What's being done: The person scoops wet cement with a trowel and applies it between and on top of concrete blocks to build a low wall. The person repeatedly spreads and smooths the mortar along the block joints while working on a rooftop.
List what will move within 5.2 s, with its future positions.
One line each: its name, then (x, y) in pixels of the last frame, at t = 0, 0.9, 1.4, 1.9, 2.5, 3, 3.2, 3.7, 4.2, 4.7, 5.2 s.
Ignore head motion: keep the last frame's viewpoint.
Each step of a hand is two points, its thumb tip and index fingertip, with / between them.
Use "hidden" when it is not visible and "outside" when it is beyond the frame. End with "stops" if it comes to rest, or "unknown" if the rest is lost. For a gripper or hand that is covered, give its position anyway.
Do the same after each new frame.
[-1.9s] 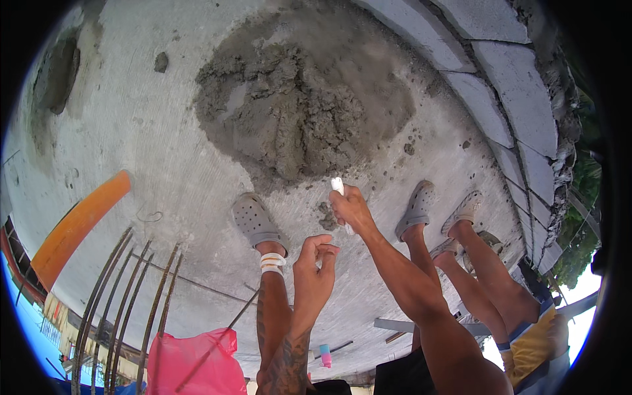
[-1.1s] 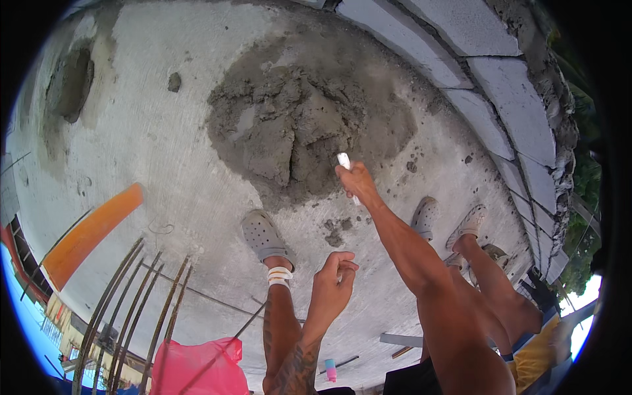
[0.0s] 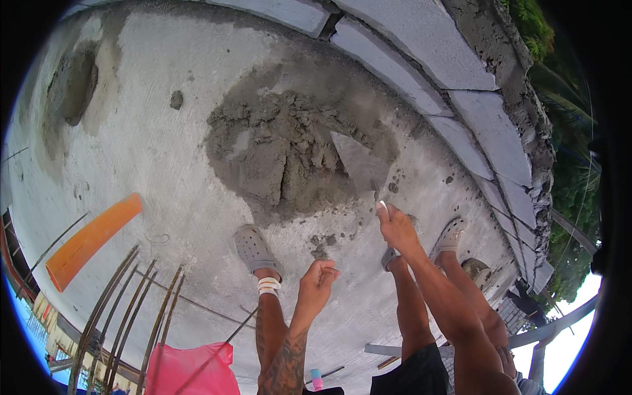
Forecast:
metal trowel with white handle: (367, 176) (358, 195) (366, 190) (344, 212) (346, 217) (351, 234) (358, 235) (355, 235) (346, 221) (381, 221) (356, 168)
right hand: (373, 199)/(377, 209) (370, 207)/(379, 229) (375, 210)/(376, 232) (355, 234)/(356, 251) (358, 243)/(359, 259) (362, 255)/(363, 272) (365, 259)/(368, 271) (364, 257)/(370, 266) (359, 241)/(361, 259) (383, 249)/(380, 258) (363, 181)/(361, 195)

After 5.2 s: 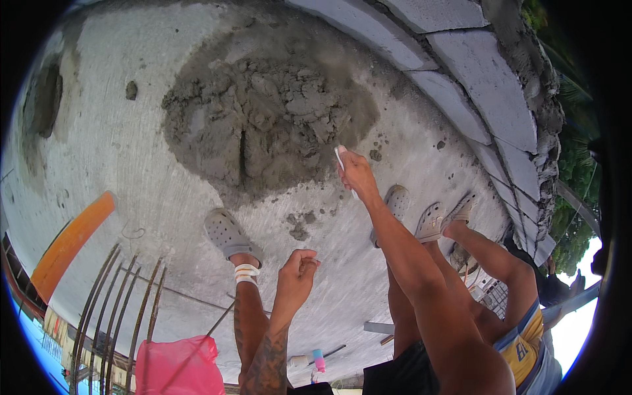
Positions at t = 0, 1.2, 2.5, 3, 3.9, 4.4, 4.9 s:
metal trowel with white handle: (329, 135) (320, 123) hidden hidden (390, 3) outside (407, 17)
left hand: (312, 262)/(313, 255) (310, 260)/(311, 253) (305, 236)/(305, 230) (306, 236)/(305, 229) (303, 244)/(303, 236) stops

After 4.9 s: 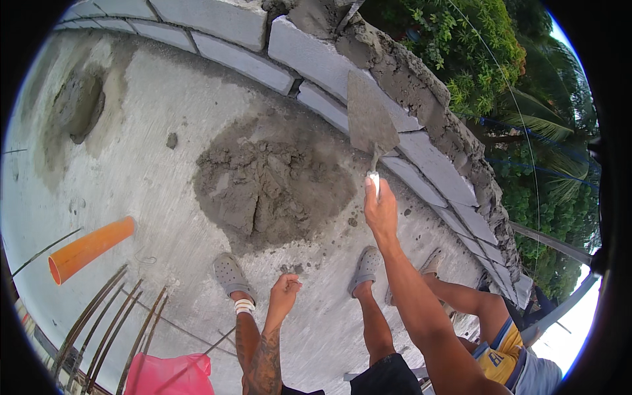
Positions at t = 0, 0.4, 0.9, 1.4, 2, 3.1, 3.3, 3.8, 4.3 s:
metal trowel with white handle: (373, 128) (368, 183) (293, 183) (308, 189) (282, 188) outside (281, 26) (330, 197) (280, 206)
left hand: (295, 284)/(296, 279) (314, 294)/(313, 289) (307, 289)/(307, 283) (304, 289)/(306, 283) (300, 287)/(300, 282) (289, 274)/(290, 270) (291, 277)/(291, 273) (298, 287)/(298, 281) (293, 289)/(294, 282)
right hand: (368, 177)/(368, 183) (374, 198)/(374, 210) (301, 194)/(308, 196) (318, 213)/(323, 223) (303, 199)/(306, 215) (292, 40)/(304, 41) (278, 74)/(285, 81) (337, 240)/(339, 239) (282, 225)/(287, 228)

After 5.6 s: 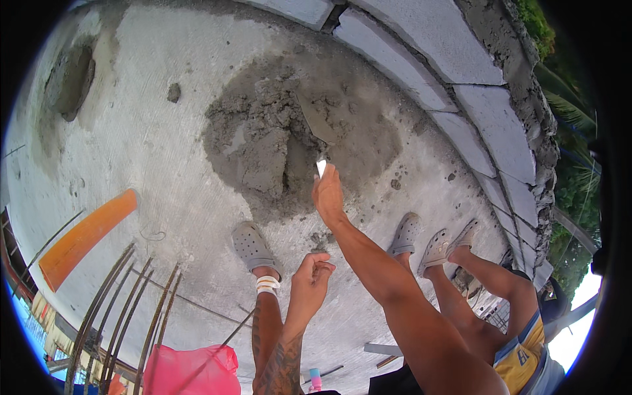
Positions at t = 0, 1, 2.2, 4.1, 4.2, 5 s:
metal trowel with white handle: (320, 131) (334, 115) (358, 137) (341, 152) (337, 148) (348, 151)
right hand: (323, 182)/(332, 174) (322, 159)/(326, 167) (356, 179)/(359, 187) (349, 171)/(356, 193) (349, 171)/(357, 192) (358, 168)/(372, 184)

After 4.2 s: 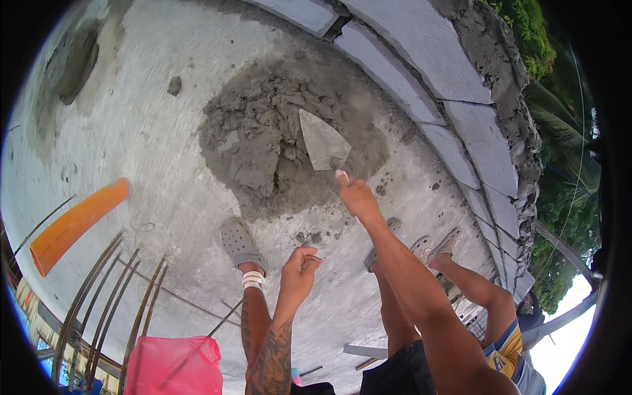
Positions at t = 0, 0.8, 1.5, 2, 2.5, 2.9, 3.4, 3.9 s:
metal trowel with white handle: (328, 149) (338, 153) (319, 138) (344, 133) (314, 135) (309, 135) (313, 137) (304, 120)
right hand: (338, 172)/(344, 192) (346, 169)/(359, 185) (348, 166)/(359, 181) (349, 159)/(344, 176) (316, 182)/(324, 174) (322, 162)/(319, 180) (316, 178)/(324, 180) (312, 143)/(314, 162)

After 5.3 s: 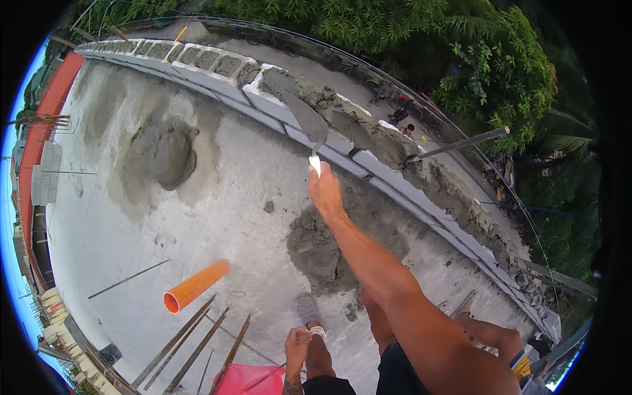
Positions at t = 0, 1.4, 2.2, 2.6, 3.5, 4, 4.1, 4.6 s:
metal trowel with white handle: (312, 126) (335, 297) (342, 268) (346, 253) (348, 254) (346, 243) (347, 246) (303, 202)
left hand: (303, 335)/(304, 330) (321, 342)/(320, 340) (326, 343)/(327, 338) (328, 331)/(330, 327) (328, 332)/(331, 327) (327, 335)/(329, 331) (326, 332)/(328, 328) (332, 319)/(332, 315)
right hand: (315, 172)/(321, 171) (332, 314)/(334, 319) (342, 283)/(336, 294) (340, 275)/(346, 274) (339, 278)/(347, 275) (344, 260)/(347, 264) (347, 262)/(350, 267) (330, 225)/(337, 227)

